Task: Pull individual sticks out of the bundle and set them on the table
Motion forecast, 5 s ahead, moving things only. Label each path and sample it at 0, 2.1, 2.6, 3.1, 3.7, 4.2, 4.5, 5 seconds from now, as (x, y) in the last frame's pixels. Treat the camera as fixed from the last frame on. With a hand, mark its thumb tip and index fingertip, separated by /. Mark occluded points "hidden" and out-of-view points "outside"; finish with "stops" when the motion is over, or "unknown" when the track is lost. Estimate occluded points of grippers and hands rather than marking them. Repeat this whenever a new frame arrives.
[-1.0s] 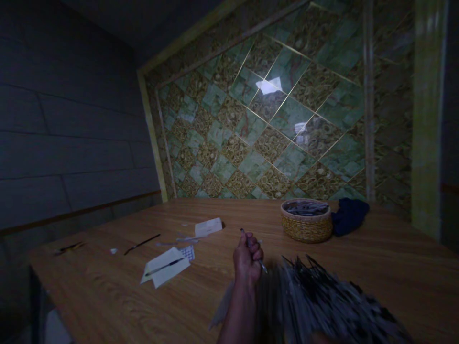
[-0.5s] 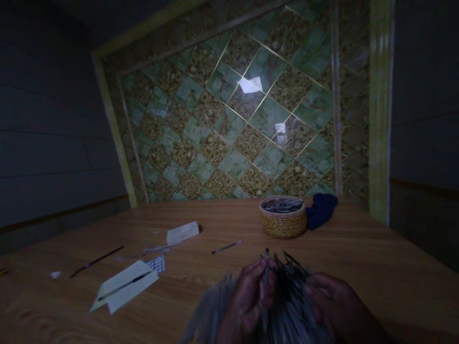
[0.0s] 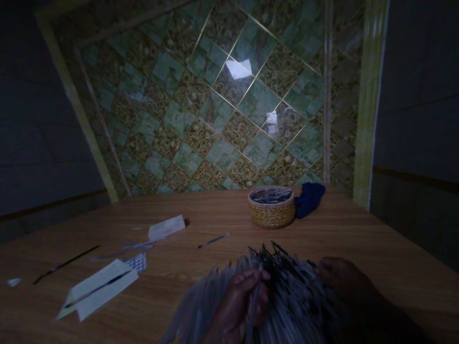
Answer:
clear pen barrel: (255, 298) (288, 317) (291, 318) (291, 318) (288, 317) (225, 311) hidden hidden
left hand: (263, 272)/(269, 278) (291, 316)/(295, 336) (290, 313)/(296, 330) (291, 315)/(297, 333) (294, 319)/(295, 332) (248, 284)/(241, 301) (234, 271)/(236, 276) (229, 271)/(231, 266)
right hand: (317, 267)/(321, 283) (295, 302)/(295, 303) unknown

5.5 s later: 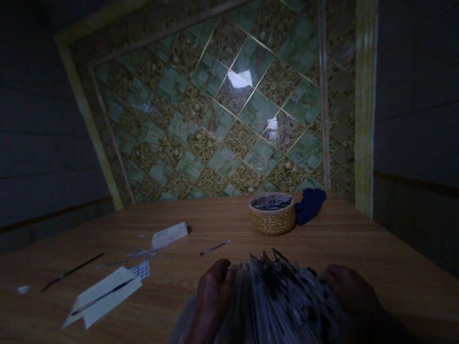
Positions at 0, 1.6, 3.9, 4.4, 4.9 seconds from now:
clear pen barrel: (215, 247) (226, 250) (255, 281) stops
left hand: (231, 266)/(232, 266) (229, 252)/(228, 255) (259, 278)/(254, 279) stops

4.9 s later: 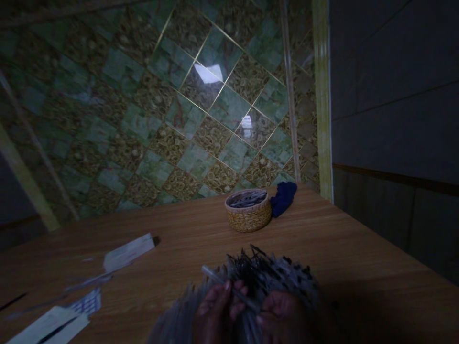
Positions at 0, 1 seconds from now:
clear pen barrel: (231, 289) (203, 283)
left hand: (234, 285)/(231, 287) (208, 281)/(206, 281)

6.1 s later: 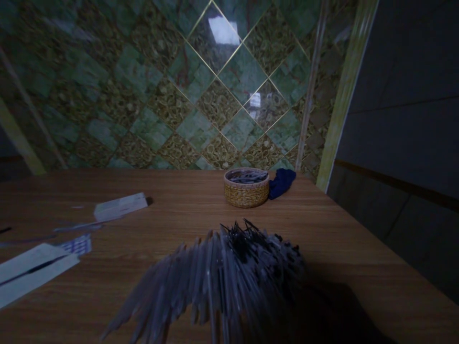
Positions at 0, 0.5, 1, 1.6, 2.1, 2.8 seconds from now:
bundle of gray and black pen sticks: (222, 279) (222, 279) (222, 279) (208, 267) (197, 262) (191, 257)
right hand: (307, 292)/(287, 286) (302, 275)/(294, 256) (284, 256)/(282, 240) (274, 265)/(268, 254) (258, 266)/(252, 253) (248, 247)/(248, 237)

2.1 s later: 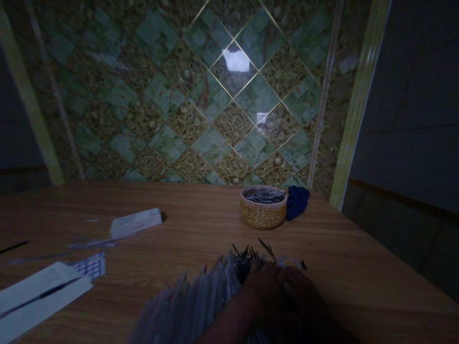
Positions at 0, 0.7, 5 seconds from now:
bundle of gray and black pen sticks: (226, 294) (222, 287) (211, 287)
left hand: (304, 321)/(292, 274) (287, 323)/(279, 272) (252, 282)/(247, 286)
right hand: (287, 301)/(278, 284) (276, 277)/(273, 264) (266, 257)/(259, 261)

